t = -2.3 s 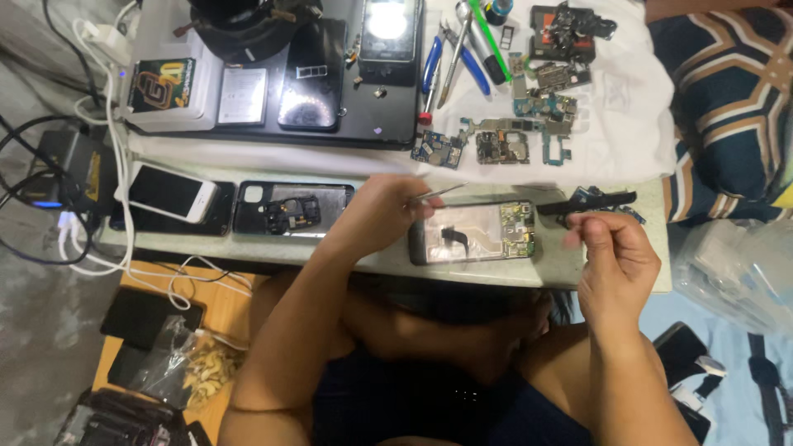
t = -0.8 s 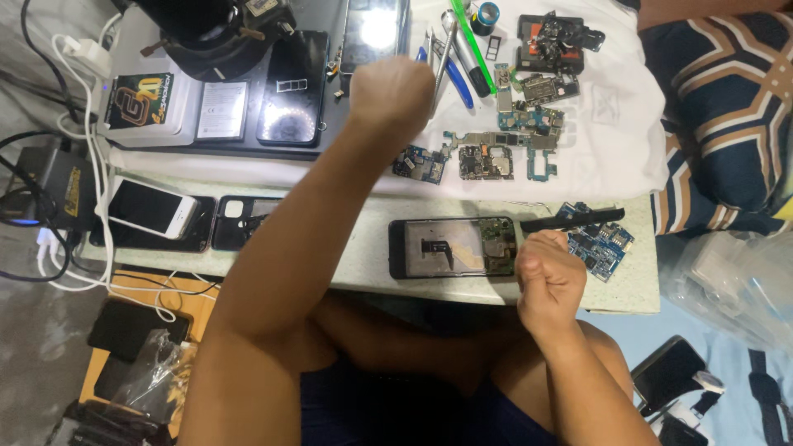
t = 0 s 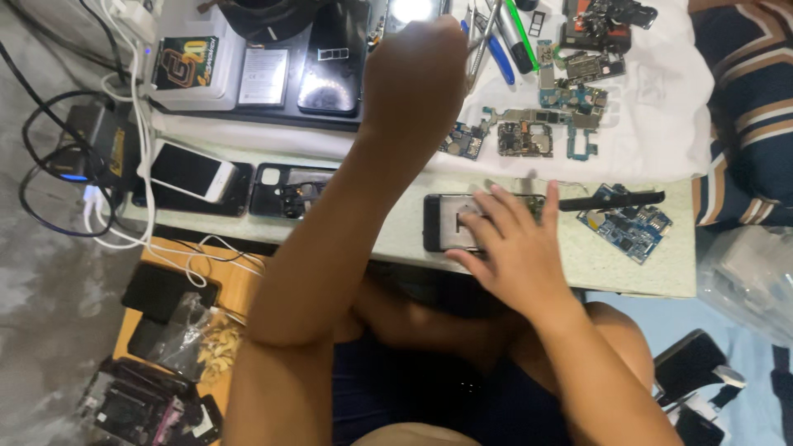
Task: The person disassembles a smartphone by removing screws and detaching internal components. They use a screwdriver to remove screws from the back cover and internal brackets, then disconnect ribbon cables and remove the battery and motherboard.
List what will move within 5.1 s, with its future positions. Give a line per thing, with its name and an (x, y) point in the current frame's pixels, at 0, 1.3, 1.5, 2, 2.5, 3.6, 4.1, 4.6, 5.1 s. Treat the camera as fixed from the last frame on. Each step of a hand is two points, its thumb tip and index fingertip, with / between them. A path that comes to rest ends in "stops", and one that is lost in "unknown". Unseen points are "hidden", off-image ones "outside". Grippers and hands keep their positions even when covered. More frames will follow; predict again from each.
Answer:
red-capped precision screwdriver: (472, 27) hidden hidden hidden hidden (431, 192) (436, 191) (377, 194) (380, 244)
left hand: (459, 63)/(449, 53) (419, 191)/(410, 179) (430, 191)/(427, 174) (444, 188)/(435, 160) (436, 184)/(430, 165) (442, 201)/(421, 180) (435, 199)/(429, 178) (379, 196)/(347, 184) (386, 254)/(368, 246)
right hand: (452, 253)/(467, 217) (456, 261)/(474, 202) (457, 259)/(474, 203) (457, 258)/(476, 202) stops

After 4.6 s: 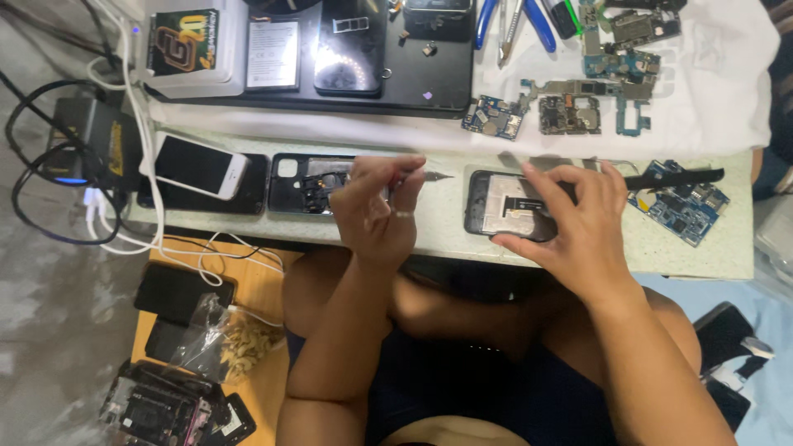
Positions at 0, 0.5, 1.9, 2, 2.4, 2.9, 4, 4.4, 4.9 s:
red-capped precision screwdriver: (421, 177) (428, 236) (437, 245) (438, 244) (441, 249) (418, 215) outside hidden hidden
left hand: (418, 177)/(386, 167) (429, 243)/(413, 238) (442, 244)/(422, 248) (445, 244)/(429, 243) (458, 247)/(444, 250) (418, 210)/(387, 197) (504, 3)/(505, 11) outside outside
right hand: (497, 238)/(527, 169) (494, 232)/(527, 175) (494, 231)/(524, 185) (492, 231)/(524, 187) (493, 229)/(526, 190) (493, 231)/(525, 193) (494, 234)/(519, 185) (496, 234)/(518, 186) (495, 235)/(517, 173)

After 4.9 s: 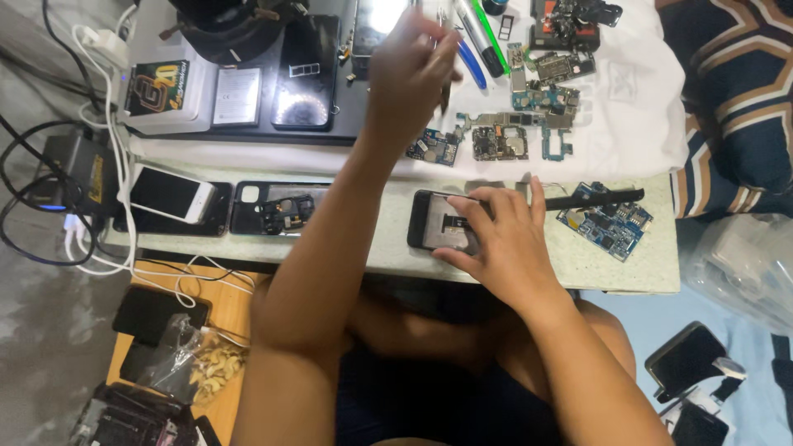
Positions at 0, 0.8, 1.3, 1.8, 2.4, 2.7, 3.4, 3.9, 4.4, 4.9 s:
opened black smartphone: (465, 223) (455, 205) (470, 219) (480, 208) (475, 206) (475, 208) (469, 211) (464, 207) (456, 206) (456, 207)
metal pry tool with ridged grip: (446, 74) (329, 238) (333, 229) (329, 227) (328, 222) (337, 225) (332, 229) (344, 233) (344, 243) (335, 224)
left hand: (454, 43)/(451, 51) (401, 208)/(389, 199) (401, 206)/(391, 198) (381, 199)/(379, 178) (396, 204)/(401, 180) (420, 214)/(406, 189) (403, 208)/(398, 195) (409, 214)/(398, 203) (411, 221)/(384, 207) (408, 218)/(376, 201)
right hand: (439, 254)/(453, 198) (430, 223)/(460, 166) (484, 190)/(480, 179) (501, 178)/(492, 168) (490, 179)/(488, 167) (483, 186)/(489, 169) (484, 190)/(487, 166) (483, 199)/(477, 181) (476, 206)/(465, 193) (475, 205)/(465, 194)

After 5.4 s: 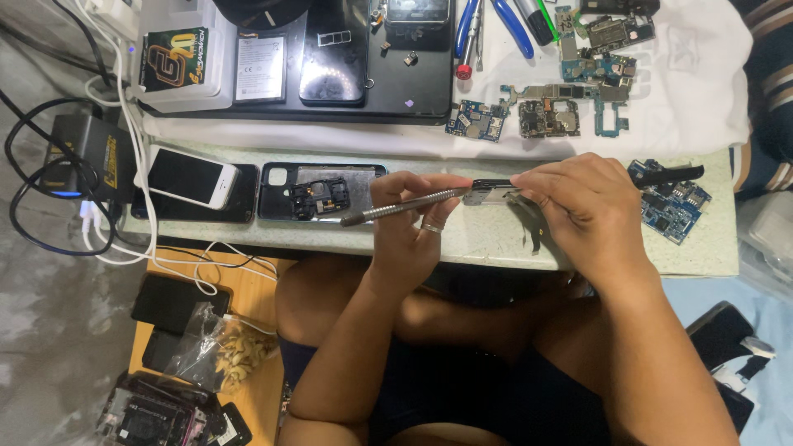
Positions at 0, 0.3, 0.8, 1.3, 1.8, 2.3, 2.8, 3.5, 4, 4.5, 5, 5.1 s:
metal pry tool with ridged grip: (406, 206) (397, 199) (399, 183) (437, 132) (460, 106) (452, 108) (470, 119) (517, 150) (429, 141) (431, 148) (459, 117) (456, 119)
left hand: (453, 201)/(423, 184) (453, 195)/(421, 177) (447, 188)/(413, 170) (468, 170)/(453, 116) (474, 159)/(470, 107) (467, 157)/(466, 110) (476, 170)/(472, 125) (484, 184)/(497, 158) (467, 172)/(446, 146) (471, 171)/(448, 146) (481, 169)/(466, 131) (483, 169)/(468, 130)

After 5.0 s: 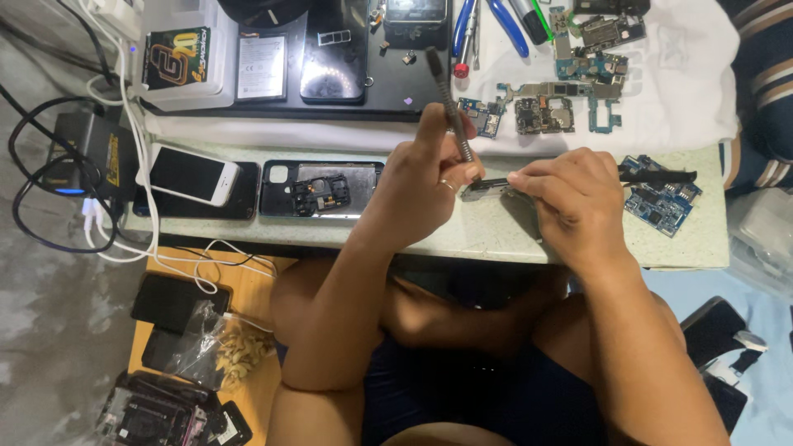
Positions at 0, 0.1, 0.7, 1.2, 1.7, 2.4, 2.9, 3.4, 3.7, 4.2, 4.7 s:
opened black smartphone: (502, 186) (502, 186) (501, 188) (501, 189) (502, 190) (502, 188) (511, 195) (501, 185) (500, 187) (499, 186) (516, 204)
metal pry tool with ridged grip: (454, 116) (451, 119) (450, 142) (449, 122) (458, 124) (458, 115) (452, 115) (446, 115) (451, 129) (444, 130) (469, 124)
left hand: (475, 167)/(460, 130) (477, 167)/(462, 129) (473, 178)/(459, 144) (474, 172)/(459, 135) (480, 169)/(464, 132) (481, 170)/(467, 134) (467, 195)/(483, 200) (472, 165)/(459, 133) (473, 174)/(461, 134) (471, 173)/(458, 125) (493, 200)/(497, 191)

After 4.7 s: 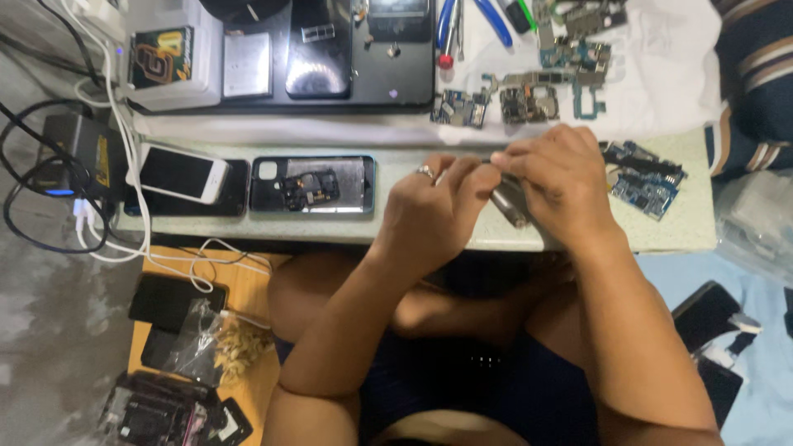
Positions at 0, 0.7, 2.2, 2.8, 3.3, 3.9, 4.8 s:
opened black smartphone: (506, 192) (491, 175) (479, 171) (474, 174) stops
metal pry tool with ridged grip: (454, 113) (490, 102) (412, 112) (402, 125) (405, 124) (376, 150) (382, 155)
left hand: (480, 189)/(483, 180) (477, 149)/(485, 121) (453, 155)/(440, 125) (431, 137)/(415, 116) (430, 134)/(415, 122) (408, 154)/(387, 138) (413, 160)/(397, 144)
right hand: (514, 168)/(501, 159) (514, 171)/(499, 165) (513, 176)/(488, 167) (510, 185)/(479, 170) (501, 183)/(477, 173) (502, 175)/(476, 168) (503, 175)/(478, 172)

